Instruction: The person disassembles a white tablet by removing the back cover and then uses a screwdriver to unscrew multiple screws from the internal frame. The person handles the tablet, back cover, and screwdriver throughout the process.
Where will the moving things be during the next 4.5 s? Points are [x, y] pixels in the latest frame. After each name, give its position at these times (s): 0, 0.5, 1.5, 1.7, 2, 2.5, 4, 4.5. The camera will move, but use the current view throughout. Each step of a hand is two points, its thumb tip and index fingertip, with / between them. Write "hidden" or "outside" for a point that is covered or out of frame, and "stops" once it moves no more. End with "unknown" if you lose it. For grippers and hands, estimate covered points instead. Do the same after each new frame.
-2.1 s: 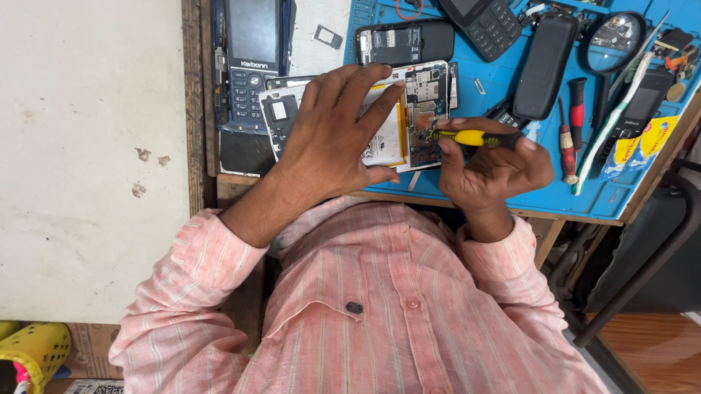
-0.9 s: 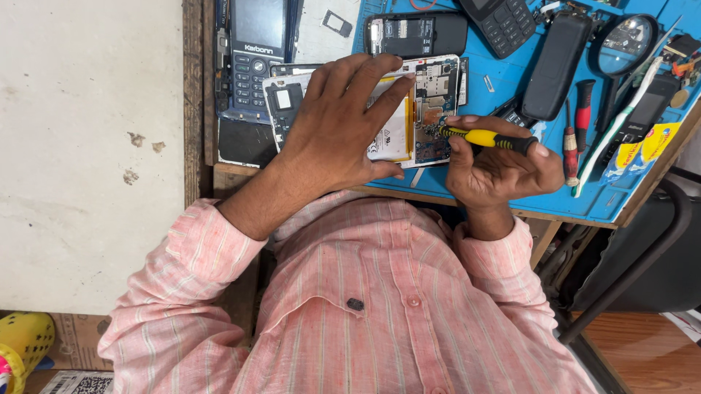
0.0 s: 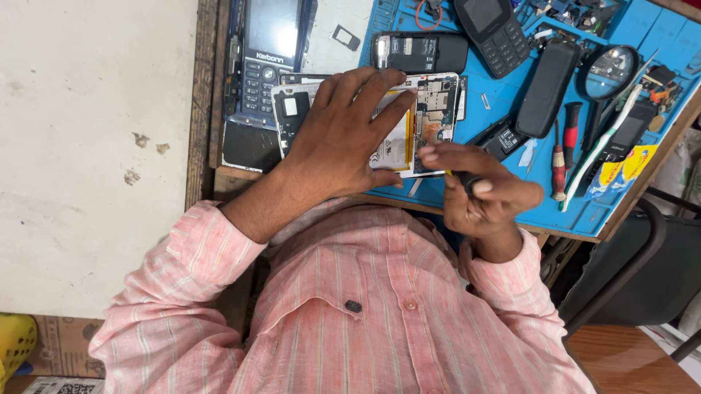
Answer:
white tablet with exposed battery and circuit board: [367, 129] [363, 127] [349, 123] [357, 122] [353, 123] [357, 118] [328, 101] [333, 105]
yellow and black screwdriver: [458, 176] [464, 140] [454, 135] [454, 144] [469, 141] [476, 143] [516, 91] [534, 104]
left hand: [395, 184]/[409, 95] [393, 182]/[408, 95] [398, 185]/[418, 101] [402, 192]/[426, 105] [400, 195]/[424, 105] [405, 186]/[431, 107] [381, 133]/[386, 123] [416, 130]/[421, 116]
right hand: [441, 176]/[483, 176] [449, 149]/[505, 137] [432, 150]/[465, 137] [437, 159]/[472, 149] [436, 169]/[480, 154] [463, 152]/[514, 139] [519, 102]/[573, 81] [542, 117]/[588, 101]

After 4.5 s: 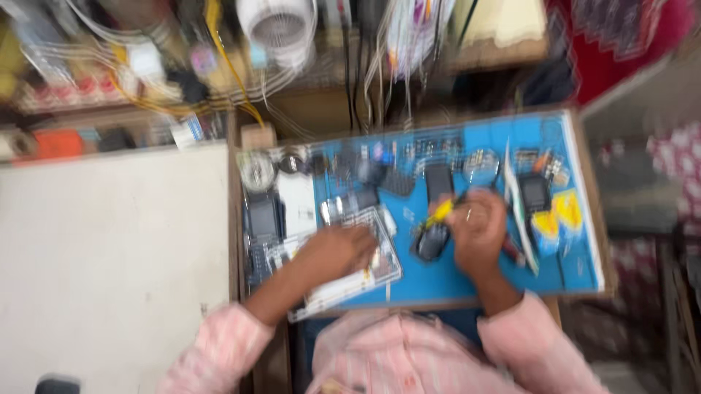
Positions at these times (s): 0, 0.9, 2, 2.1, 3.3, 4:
yellow and black screwdriver: [441, 211] [492, 213] [477, 223] [477, 225] [483, 221] [472, 228]
left hand: [371, 256]/[371, 247] [383, 221]/[381, 220] [367, 261]/[360, 252] [371, 261]/[360, 251] [369, 260]/[371, 251] [356, 261]/[357, 257]
right hand: [452, 216]/[473, 195] [500, 219]/[533, 203] [480, 222]/[513, 211] [480, 223]/[512, 211] [507, 224]/[493, 220] [475, 230]/[508, 215]

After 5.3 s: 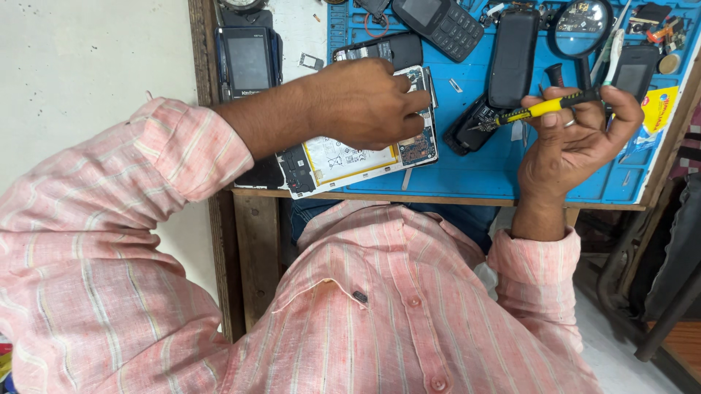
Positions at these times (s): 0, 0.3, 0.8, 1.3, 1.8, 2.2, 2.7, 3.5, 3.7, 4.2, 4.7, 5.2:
yellow and black screwdriver: [542, 108] [520, 111] [467, 111] [470, 103] [487, 99] [435, 75] [424, 74] [425, 71] [423, 72] [403, 71] [397, 76] [405, 72]
left hand: [397, 132]/[397, 116] [399, 131]/[407, 113] [393, 122]/[394, 109] [395, 143]/[394, 90] [399, 134]/[387, 58] [397, 144]/[384, 60] [398, 148]/[384, 58] [398, 150]/[383, 58] [399, 148]/[382, 60] [396, 148]/[373, 83] [398, 148]/[375, 85] [395, 147]/[374, 74]
right hand: [552, 112]/[604, 96] [525, 108]/[578, 101] [472, 114]/[515, 105] [477, 107]/[518, 93] [491, 101]/[543, 85] [438, 83]/[484, 67] [425, 82]/[467, 65] [428, 79]/[470, 59] [426, 80]/[462, 62] [394, 89]/[432, 59] [395, 84]/[421, 57] [395, 83]/[428, 54]

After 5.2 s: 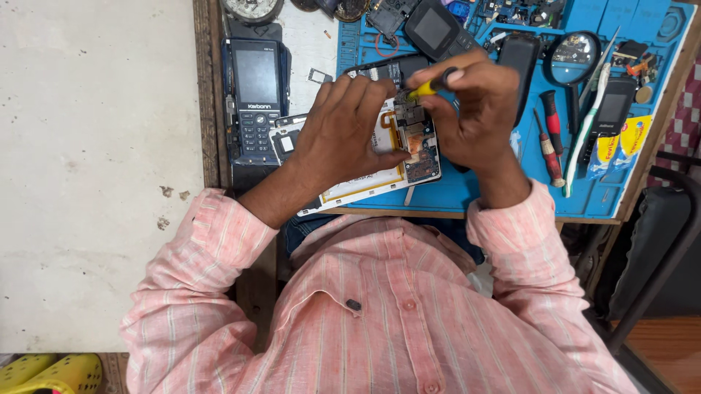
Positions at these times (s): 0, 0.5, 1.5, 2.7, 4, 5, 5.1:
yellow and black screwdriver: [427, 89] [433, 84] [448, 79] [464, 84] [445, 89] [451, 85] [454, 89]
right hand: [415, 98]/[452, 73] [418, 101]/[455, 74] [441, 90]/[486, 64] [457, 95]/[504, 74] [432, 103]/[469, 80] [437, 104]/[482, 73] [439, 103]/[485, 73]

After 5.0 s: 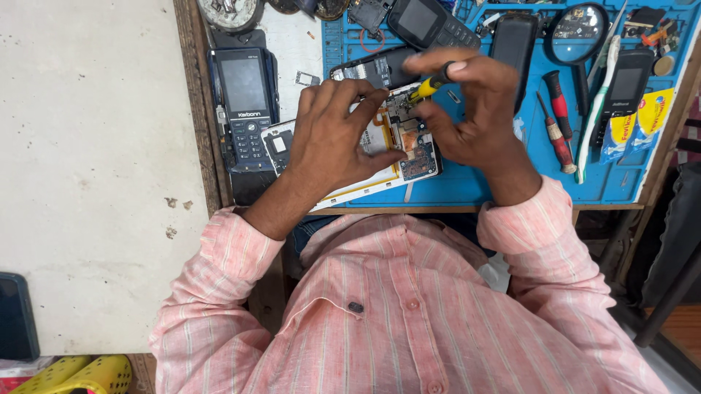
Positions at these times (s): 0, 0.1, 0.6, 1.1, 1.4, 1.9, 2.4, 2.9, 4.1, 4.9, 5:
yellow and black screwdriver: [428, 86] [432, 91] [447, 80] [430, 93] [421, 100] [420, 93] [424, 90] [475, 92] [458, 112] [436, 126] [437, 124]
left hand: [400, 160]/[382, 95] [400, 162]/[381, 95] [399, 155]/[380, 94] [401, 157]/[382, 93] [398, 156]/[382, 93] [398, 157]/[381, 96] [396, 159]/[380, 100] [427, 115]/[423, 105] [403, 189]/[410, 87] [401, 186]/[406, 94] [401, 186]/[406, 95]
right hand: [417, 106]/[458, 73] [419, 105]/[461, 72] [436, 94]/[486, 64] [423, 105]/[457, 81] [418, 109]/[446, 87] [413, 104]/[450, 75] [415, 107]/[449, 71] [469, 105]/[525, 81] [449, 124]/[494, 103] [426, 138]/[453, 123] [424, 134]/[451, 125]

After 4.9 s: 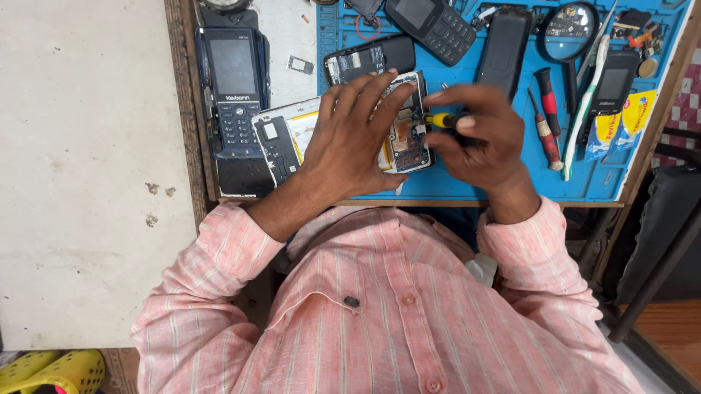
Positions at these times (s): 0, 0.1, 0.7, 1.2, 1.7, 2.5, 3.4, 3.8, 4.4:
yellow and black screwdriver: [442, 120] [443, 119] [441, 117] [443, 118] [446, 122] [451, 114] [464, 107] [467, 98] [459, 106]
left hand: [400, 181]/[410, 85] [400, 181]/[410, 87] [400, 183]/[409, 90] [401, 183]/[410, 89] [401, 183]/[411, 90] [400, 182]/[412, 93] [401, 178]/[413, 86] [414, 176]/[425, 79] [406, 181]/[435, 90]
right hand: [430, 133]/[461, 118] [429, 128]/[459, 120] [426, 126]/[463, 120] [424, 132]/[466, 117] [438, 133]/[472, 120] [438, 131]/[483, 109] [449, 123]/[507, 97] [447, 115]/[501, 87] [444, 123]/[493, 93]

